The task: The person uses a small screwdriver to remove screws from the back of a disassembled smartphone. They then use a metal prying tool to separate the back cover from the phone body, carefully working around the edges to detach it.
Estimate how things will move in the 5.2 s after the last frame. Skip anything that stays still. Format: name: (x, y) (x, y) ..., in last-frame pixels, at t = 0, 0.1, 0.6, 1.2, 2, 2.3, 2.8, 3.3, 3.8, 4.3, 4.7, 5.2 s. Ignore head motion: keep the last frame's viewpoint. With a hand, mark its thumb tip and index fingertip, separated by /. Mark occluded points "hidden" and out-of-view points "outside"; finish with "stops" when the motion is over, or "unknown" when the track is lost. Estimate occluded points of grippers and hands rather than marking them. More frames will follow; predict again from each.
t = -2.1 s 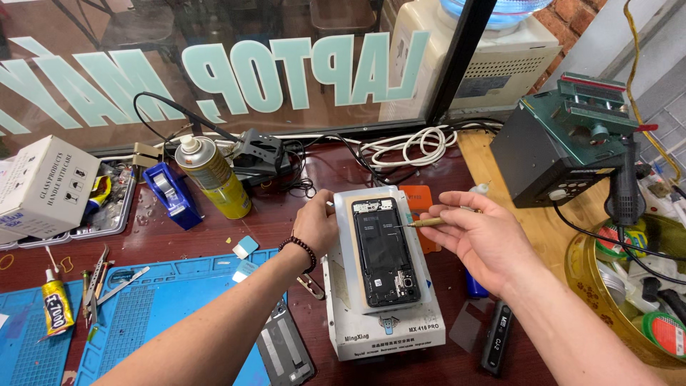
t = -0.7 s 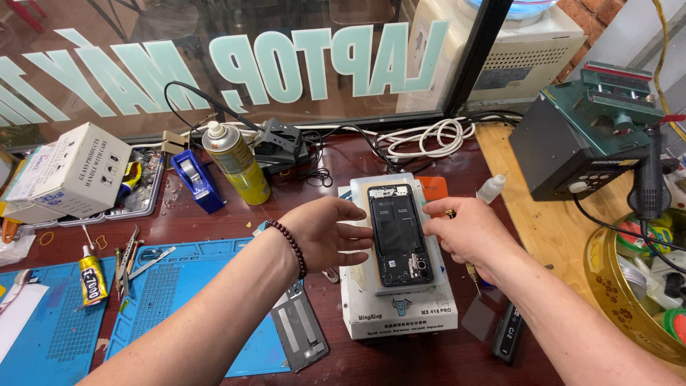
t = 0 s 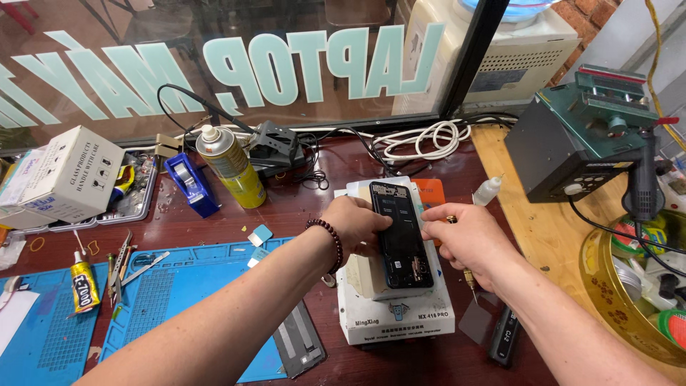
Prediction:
black smartphone with open back: (400, 235) (401, 234) (387, 171) (400, 230) (398, 237) stops
small brass screwdriver: (463, 258) (469, 260) (458, 236) (447, 212) (407, 182) (403, 187) (396, 186) (387, 181) (385, 181) (384, 182) (383, 182) (395, 175)
left hand: (389, 219)/(386, 223) (389, 218)/(388, 219) (361, 179)/(370, 179) (381, 242)/(378, 236) (371, 217)/(362, 211) (372, 216)/(363, 209) (374, 216)/(364, 209) (372, 212)/(367, 198) stops
right hand: (426, 228)/(422, 218) (432, 225)/(425, 218) (442, 187)/(432, 187) (416, 184)/(412, 181) (400, 177)/(405, 159) (396, 181)/(399, 165) (394, 183)/(390, 164) (372, 185)/(388, 180) (373, 179)/(367, 174) (374, 182)/(371, 171) (379, 179)/(372, 170) (389, 169)/(381, 157)

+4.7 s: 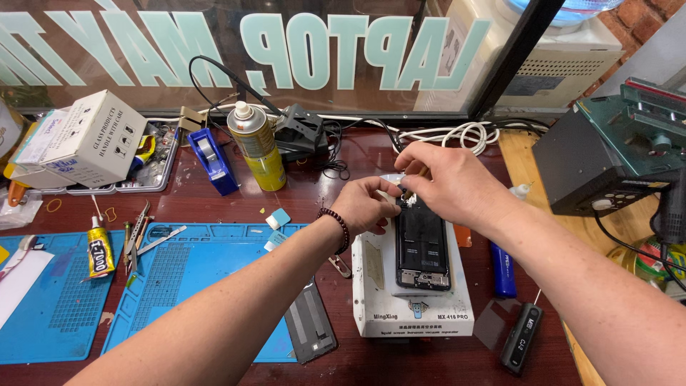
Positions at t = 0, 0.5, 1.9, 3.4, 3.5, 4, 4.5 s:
small brass screwdriver: (414, 180) (427, 174) (414, 168) (419, 169) (420, 167) (437, 160) (448, 176)
right hand: (411, 177)/(403, 167) (422, 167)/(414, 154) (406, 166)/(399, 159) (415, 160)/(417, 151) (416, 162)/(407, 153) (431, 152)/(424, 146) (445, 165)/(439, 157)

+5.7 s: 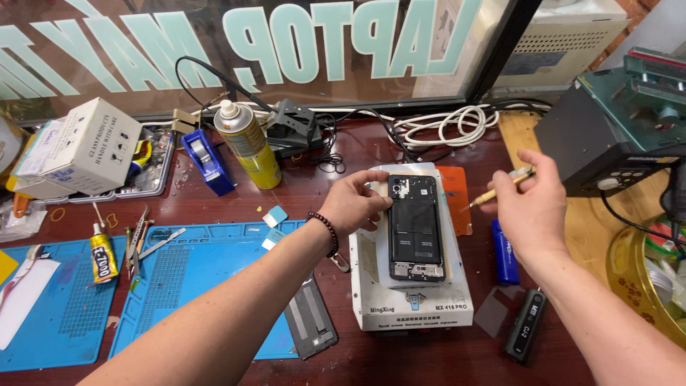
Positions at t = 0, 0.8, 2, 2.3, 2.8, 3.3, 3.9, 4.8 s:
small brass screwdriver: (498, 190) (471, 177) (444, 173) (450, 165) (494, 237) (459, 235) (472, 246) (472, 246)
left hand: (390, 202)/(390, 181) (390, 202)/(388, 178) (392, 193)/(391, 195) (355, 187)/(357, 194) (367, 201)/(369, 200) (327, 202)/(325, 202) (312, 265)/(310, 267) (174, 240)/(177, 236)
right hand: (497, 178)/(517, 157) (463, 167)/(475, 149) (441, 168)/(447, 157) (457, 157)/(460, 154) (495, 232)/(496, 234) (456, 243)/(457, 234) (467, 191)/(470, 188) (317, 212)/(316, 211)

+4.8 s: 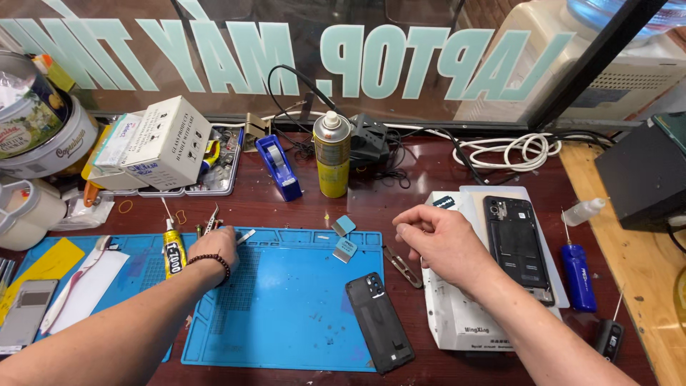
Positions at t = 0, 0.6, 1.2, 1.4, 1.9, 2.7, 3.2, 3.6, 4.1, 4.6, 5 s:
black smartphone with open back: (518, 247) (518, 247) (514, 246) (512, 239) (496, 238) (536, 222) (553, 193) (542, 198) (552, 213) (544, 207) (521, 198)
flat metal prying tool: (236, 242) (356, 243) (622, 230) (612, 248) (615, 252) outside outside outside outside outside outside
left hand: (228, 244)/(229, 239) (358, 250)/(348, 241) (524, 271)/(478, 234) (531, 273)/(474, 221) (505, 250)/(447, 207) (520, 270)/(483, 188) (512, 233)/(505, 158) (470, 212)/(536, 163) (534, 244)/(521, 146) (520, 242)/(507, 166) (497, 199)/(471, 175)
right hand: (403, 230)/(396, 228) (395, 259)/(391, 251) (539, 236)/(533, 227) (514, 243)/(511, 252) (507, 250)/(505, 253) (604, 191)/(571, 202) (584, 207)/(566, 192) (585, 220)/(579, 214) (572, 211)/(563, 227) (574, 208)/(567, 220) (574, 205)/(557, 211)

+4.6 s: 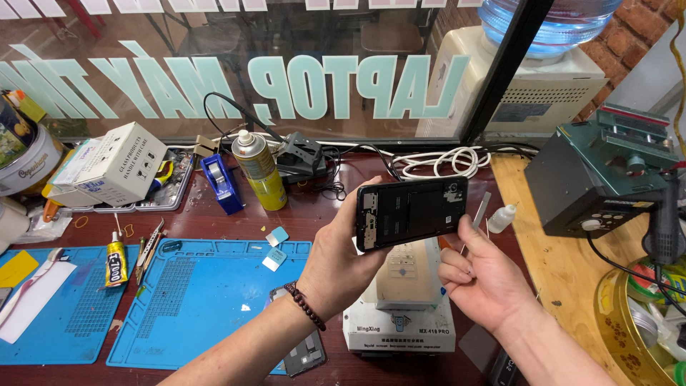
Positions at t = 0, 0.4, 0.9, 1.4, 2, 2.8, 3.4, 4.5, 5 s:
black smartphone with open back: (412, 212) (399, 205) (394, 205) (399, 200) (390, 200) (385, 186) (379, 190) (398, 207) (402, 207)
flat metal prying tool: (478, 218) (480, 211) (479, 204) (458, 214) (459, 217) (459, 203) (466, 214) (443, 225) (440, 224)
left hand: (392, 244)/(376, 176) (380, 206)/(368, 186) (372, 201)/(368, 201) (406, 199)/(379, 172) (395, 191)/(353, 166) (395, 173)/(330, 149) (381, 160)/(328, 156) (417, 223)/(383, 148) (427, 230)/(395, 150)
right hand: (465, 215)/(460, 227) (461, 212)/(451, 218) (458, 206)/(449, 220) (446, 218)/(428, 230) (443, 224)/(428, 230) (445, 210)/(437, 215) (453, 229)/(442, 226) (431, 235)/(420, 228) (428, 236)/(418, 234)

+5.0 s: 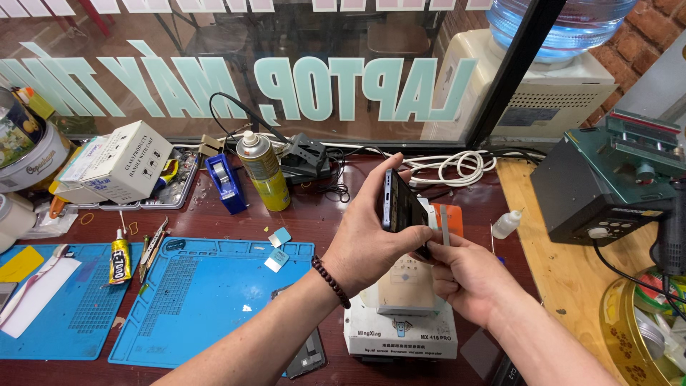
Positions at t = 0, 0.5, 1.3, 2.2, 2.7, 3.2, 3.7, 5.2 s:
black smartphone with open back: (406, 212) (355, 218) (245, 287) (181, 292) (218, 308) (259, 314) (301, 313) (286, 279)
flat metal prying tool: (445, 229) (442, 217) (354, 214) (229, 277) (272, 293) (307, 295) (337, 295) (332, 244)
left hand: (432, 236)/(400, 154) (326, 166)/(327, 179) (246, 238)/(240, 248) (203, 244)/(214, 250) (228, 231)/(260, 267) (285, 246)/(303, 279) (328, 279)/(335, 258) (298, 259)/(292, 236)
right hand: (432, 241)/(422, 239) (441, 216)/(425, 216) (345, 216)/(338, 220) (222, 268)/(219, 274) (268, 270)/(263, 279) (301, 270)/(295, 276) (330, 271)/(322, 279) (328, 236)/(318, 239)

